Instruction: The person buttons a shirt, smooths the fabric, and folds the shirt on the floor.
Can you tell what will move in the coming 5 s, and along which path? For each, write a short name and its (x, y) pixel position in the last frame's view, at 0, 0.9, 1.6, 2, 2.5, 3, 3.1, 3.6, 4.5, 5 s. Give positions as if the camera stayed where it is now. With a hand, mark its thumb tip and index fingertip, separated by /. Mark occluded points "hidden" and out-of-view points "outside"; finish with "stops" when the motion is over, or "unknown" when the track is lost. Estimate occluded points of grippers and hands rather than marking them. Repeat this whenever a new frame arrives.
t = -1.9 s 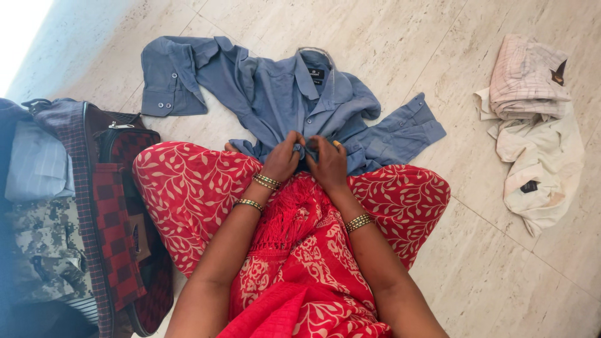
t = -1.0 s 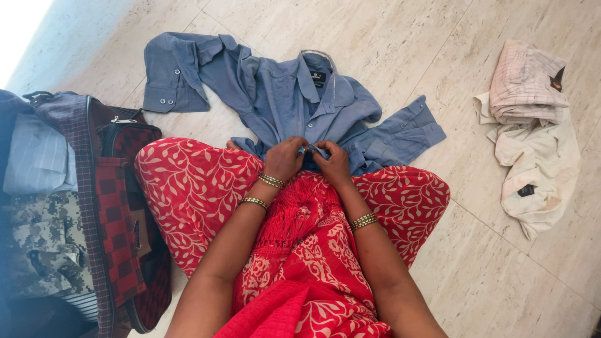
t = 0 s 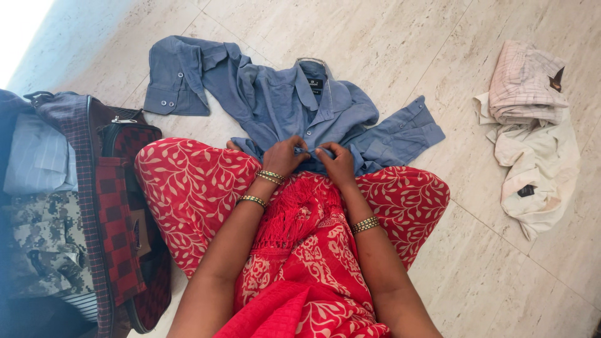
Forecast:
left hand: (307, 153)/(301, 145) (305, 148)/(304, 136) (309, 136)/(311, 131) (309, 138)/(311, 137) (310, 148)/(308, 142) (309, 152)/(308, 145) (310, 153)/(308, 145) (310, 152)/(307, 144) (297, 140)/(296, 138) (299, 140)/(294, 134)
right hand: (321, 150)/(324, 149) (315, 146)/(317, 140) (317, 139)/(319, 138) (315, 141)/(317, 136) (315, 146)/(317, 144) (315, 147)/(317, 146) (315, 146)/(317, 146) (318, 144)/(317, 144) (330, 133)/(337, 132) (319, 138)/(338, 136)

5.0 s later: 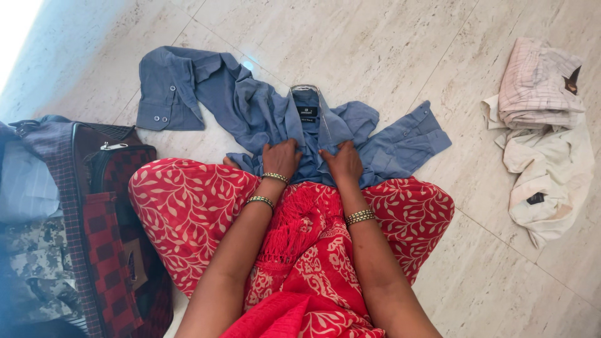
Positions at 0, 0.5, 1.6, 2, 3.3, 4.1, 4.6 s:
blue long-sleeved button-up shirt: (299, 134) (299, 139) (294, 153) (294, 152) (293, 143) (304, 141) (304, 148)
left hand: (300, 153)/(295, 148) (314, 165)/(309, 162) (309, 183)/(307, 178) (311, 179)/(309, 175) (306, 166)/(300, 156) (304, 162)/(298, 140) (280, 127)/(288, 111)
right hand: (321, 151)/(341, 149) (323, 162)/(325, 159) (320, 182)/(319, 176) (321, 180)/(318, 175) (315, 169)/(312, 168) (342, 159)/(346, 151) (352, 121)/(341, 106)

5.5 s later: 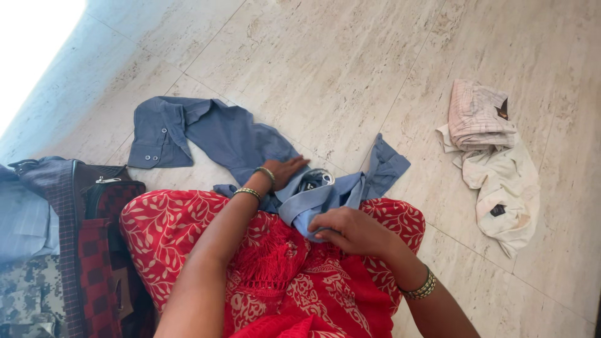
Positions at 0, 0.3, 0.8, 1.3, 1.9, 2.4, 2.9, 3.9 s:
blue long-sleeved button-up shirt: (299, 186) (315, 195) (314, 208) (313, 175) (300, 102) (290, 106) (287, 108) (291, 112)
left hand: (287, 181)/(305, 161) (305, 190)/(322, 182) (332, 219)/(340, 204) (256, 162)/(251, 155) (226, 9)/(218, 9) (271, 156)/(253, 131) (268, 180)/(267, 155) (265, 176)/(264, 170)
right hand: (319, 236)/(316, 230) (335, 246)/(324, 242) (384, 225)/(363, 223) (434, 183)/(428, 170) (394, 37)/(401, 25) (318, 165)/(336, 145) (335, 179)/(337, 162) (306, 208)/(306, 195)

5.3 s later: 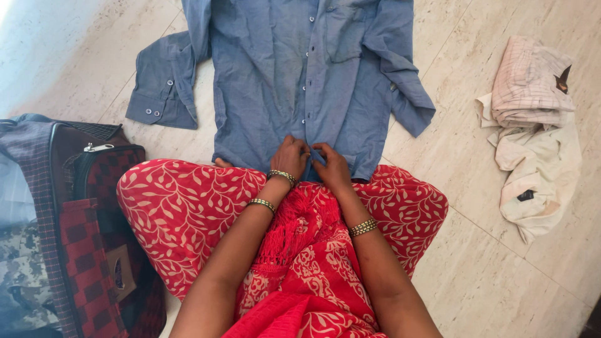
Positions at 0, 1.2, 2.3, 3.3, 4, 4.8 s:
blue long-sleeved button-up shirt: (302, 70) (300, 78) (302, 79) (310, 80) (301, 85) (303, 86)
left hand: (306, 155)/(304, 151) (307, 151)/(308, 142) (304, 149)/(304, 143) (299, 176)/(298, 175) (308, 160)/(307, 153) (307, 159)/(307, 154)
right hand: (315, 160)/(316, 148) (314, 154)/(314, 152) (314, 155)/(313, 153) (376, 175)/(373, 172) (318, 159)/(319, 150) (318, 161)/(319, 152)

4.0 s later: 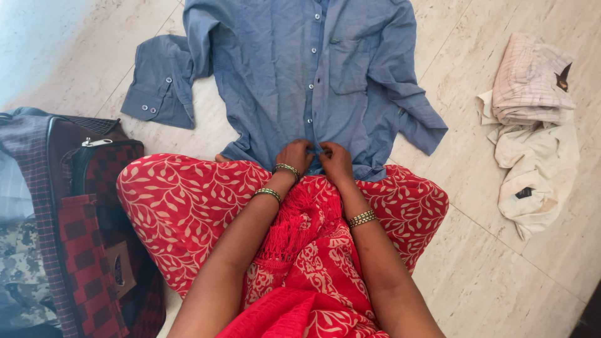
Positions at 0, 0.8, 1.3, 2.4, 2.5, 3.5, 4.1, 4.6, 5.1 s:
blue long-sleeved button-up shirt: (306, 78) (308, 79) (310, 79) (311, 80) (311, 98) (310, 77) stops
left hand: (311, 155)/(310, 147) (310, 154)/(310, 149) (311, 150)/(310, 147) (311, 146)/(310, 142) (311, 145)/(309, 141) (307, 127)/(308, 122) (311, 127)/(307, 125) (312, 126)/(312, 120) (312, 123)/(311, 118)
right hand: (320, 154)/(322, 144) (321, 155)/(322, 147) (320, 156)/(321, 148) (315, 153)/(318, 148) (315, 154)/(318, 149) (312, 129)/(322, 118) (323, 127)/(324, 121) (322, 127)/(322, 121) (318, 126)/(318, 121)

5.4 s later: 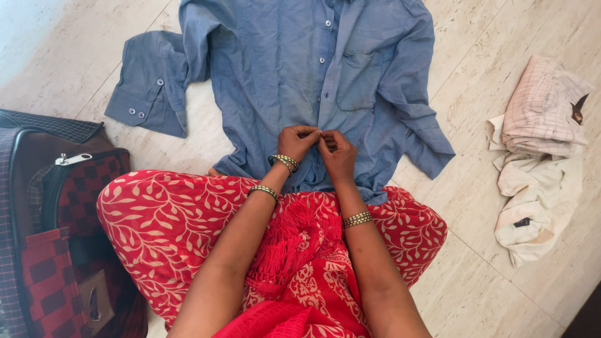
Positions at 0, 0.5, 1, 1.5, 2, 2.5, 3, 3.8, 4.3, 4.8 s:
blue long-sleeved button-up shirt: (315, 86) (316, 84) (316, 85) (311, 102) (324, 111) (319, 109) stops
left hand: (317, 132)/(315, 129) (314, 131)/(312, 122) (320, 143)/(319, 125) (319, 182)/(317, 176) (313, 156)/(310, 150) (312, 161)/(313, 156) (314, 161)/(311, 156) (314, 157)/(315, 149) (313, 155)/(312, 149) (310, 152)/(307, 143)
right hand: (320, 136)/(323, 134) (320, 138)/(322, 133) (324, 140)/(325, 140) (377, 160)/(374, 153) (320, 155)/(324, 149) (322, 163)/(331, 156) (324, 162)/(327, 158) (325, 160)/(321, 157) (318, 163)/(322, 159) (317, 163)/(322, 158)

